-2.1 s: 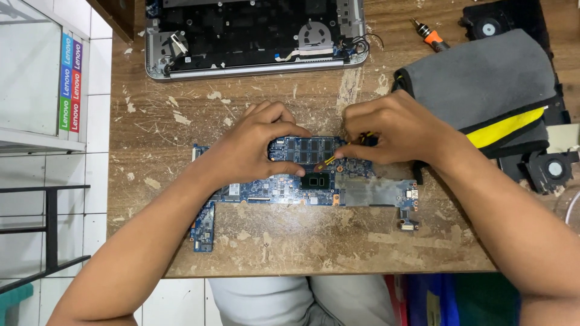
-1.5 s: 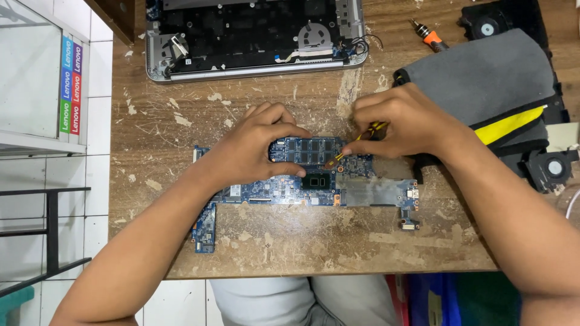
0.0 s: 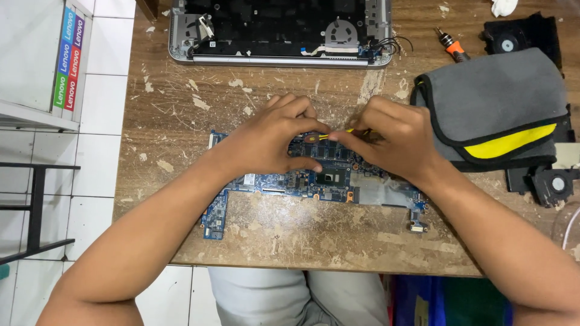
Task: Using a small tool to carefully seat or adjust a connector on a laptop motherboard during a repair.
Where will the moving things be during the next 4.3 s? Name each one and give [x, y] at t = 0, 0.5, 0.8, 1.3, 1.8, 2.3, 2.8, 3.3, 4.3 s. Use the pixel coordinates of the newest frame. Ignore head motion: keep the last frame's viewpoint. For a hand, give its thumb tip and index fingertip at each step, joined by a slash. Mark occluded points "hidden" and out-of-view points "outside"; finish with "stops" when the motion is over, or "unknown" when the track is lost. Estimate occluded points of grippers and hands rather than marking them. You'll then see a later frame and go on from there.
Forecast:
small yellow and black brush: [336, 135] [331, 150] [339, 152] [359, 152] [374, 149] [368, 146] [337, 146] [339, 136] [344, 148]
right hand: [334, 131]/[359, 135] [331, 148]/[353, 149] [336, 152]/[360, 151] [359, 152]/[387, 154] [370, 154]/[413, 141] [359, 153]/[395, 141] [331, 150]/[360, 141] [333, 137]/[359, 138] [340, 147]/[364, 147]

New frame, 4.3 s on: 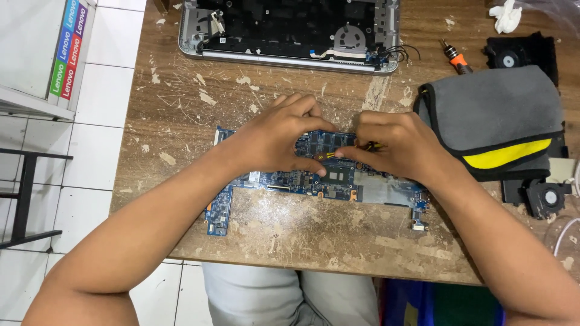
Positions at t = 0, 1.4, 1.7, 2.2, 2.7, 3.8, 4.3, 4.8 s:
small yellow and black brush: [348, 151] [373, 145] [385, 144] [367, 136] [376, 127] [368, 147] [377, 127] [370, 147]
left hand: [319, 178]/[326, 131] [322, 178]/[328, 132] [320, 177]/[336, 131] [322, 176]/[338, 133] [320, 176]/[338, 133] [321, 180]/[330, 134] stops
right hand: [343, 150]/[368, 151] [369, 150]/[391, 145] [375, 151]/[406, 144] [357, 142]/[385, 135] [362, 130]/[401, 131] [363, 150]/[388, 147] [369, 129]/[397, 130] [366, 152]/[389, 148]

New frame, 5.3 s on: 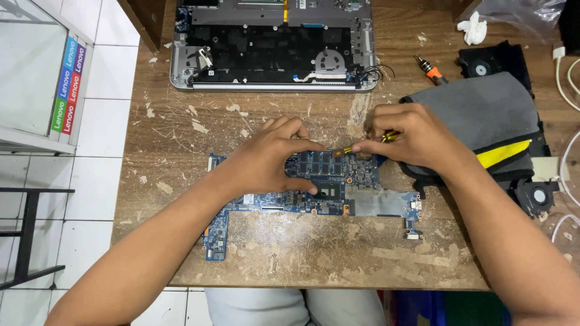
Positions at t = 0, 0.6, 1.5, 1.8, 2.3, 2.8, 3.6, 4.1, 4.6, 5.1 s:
small yellow and black brush: [365, 145] [361, 152] [356, 166] [355, 164] [355, 163] [354, 164] [354, 164] [358, 160] [361, 153] [362, 153]
right hand: [357, 149]/[382, 146] [352, 157]/[378, 153] [352, 169]/[372, 162] [350, 165]/[373, 158] [350, 165]/[372, 158] [351, 166]/[373, 159] [349, 165]/[372, 159] [353, 162]/[375, 158] [354, 154]/[382, 148] [352, 153]/[380, 148]

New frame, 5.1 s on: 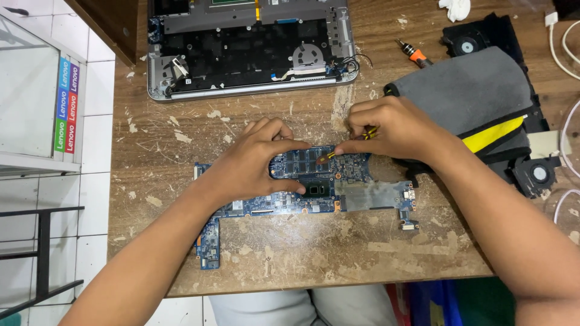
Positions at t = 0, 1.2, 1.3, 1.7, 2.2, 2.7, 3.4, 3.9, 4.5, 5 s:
right hand: [339, 148]/[366, 140] [340, 137]/[366, 135] [338, 141]/[362, 139] [341, 143]/[366, 136] [347, 142]/[373, 136] [340, 145]/[368, 141] [345, 145]/[373, 141] [340, 148]/[365, 146] [341, 147]/[364, 145] [335, 153]/[358, 150]

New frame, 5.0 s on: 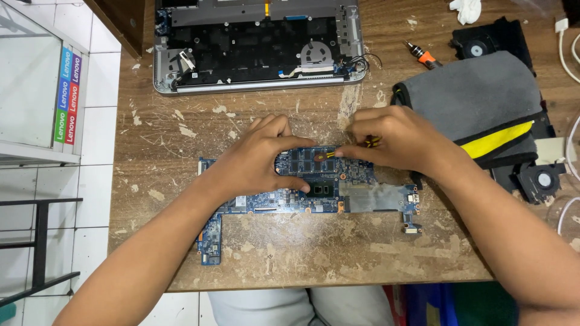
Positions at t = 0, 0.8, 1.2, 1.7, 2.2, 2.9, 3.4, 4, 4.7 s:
small yellow and black brush: [347, 149] [351, 155] [353, 154] [352, 156] [358, 147] [335, 153] [326, 155] [319, 150] [331, 147]
right hand: [340, 152]/[363, 150] [347, 158]/[368, 156] [349, 158]/[369, 155] [348, 160]/[371, 156] [353, 152]/[376, 149] [331, 155]/[356, 152] [324, 154]/[350, 152] [317, 148]/[342, 150] [328, 147]/[352, 146]

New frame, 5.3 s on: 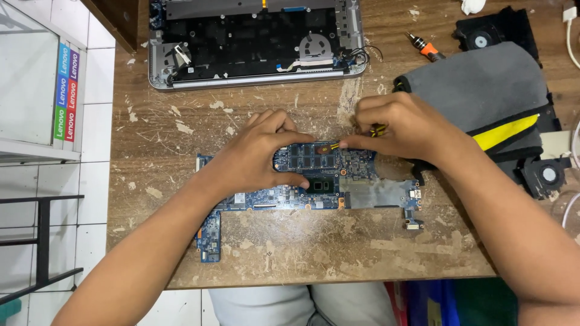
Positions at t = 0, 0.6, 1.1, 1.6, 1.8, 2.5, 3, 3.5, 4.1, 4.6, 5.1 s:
small yellow and black brush: [352, 140] [363, 132] [353, 134] [325, 140] [326, 142] [344, 153] [361, 146] [364, 150] [332, 157] [317, 158] [327, 158]
right hand: [347, 142]/[372, 141] [353, 133]/[385, 131] [345, 139]/[373, 135] [323, 141]/[344, 140] [323, 144]/[346, 143] [338, 155]/[362, 148] [355, 151]/[382, 143] [357, 155]/[384, 147] [328, 159]/[353, 152] [313, 160]/[338, 156] [321, 160]/[346, 155]

